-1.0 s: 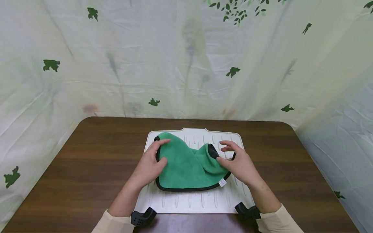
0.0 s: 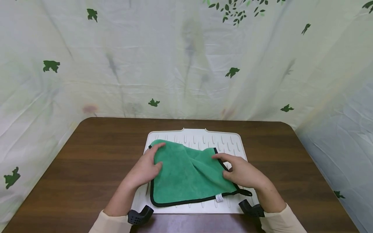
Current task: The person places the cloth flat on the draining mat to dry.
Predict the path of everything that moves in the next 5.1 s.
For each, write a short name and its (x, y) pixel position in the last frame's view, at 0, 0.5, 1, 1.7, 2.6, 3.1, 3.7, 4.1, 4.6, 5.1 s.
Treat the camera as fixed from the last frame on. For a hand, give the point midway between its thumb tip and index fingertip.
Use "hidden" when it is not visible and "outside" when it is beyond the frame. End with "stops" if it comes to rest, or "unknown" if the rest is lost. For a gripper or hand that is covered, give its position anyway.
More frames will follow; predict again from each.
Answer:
green cloth with black trim: (190, 175) (190, 175) (191, 170) (192, 174) (191, 173) (194, 172) (194, 166) stops
left hand: (158, 152) (159, 148) (156, 145) (159, 148) (157, 152) (161, 147) (156, 138) (153, 166) (149, 179) (152, 179)
right hand: (213, 164) (213, 168) (215, 158) (216, 159) (218, 154) (214, 147) (218, 138) (220, 171) (226, 181) (223, 181)

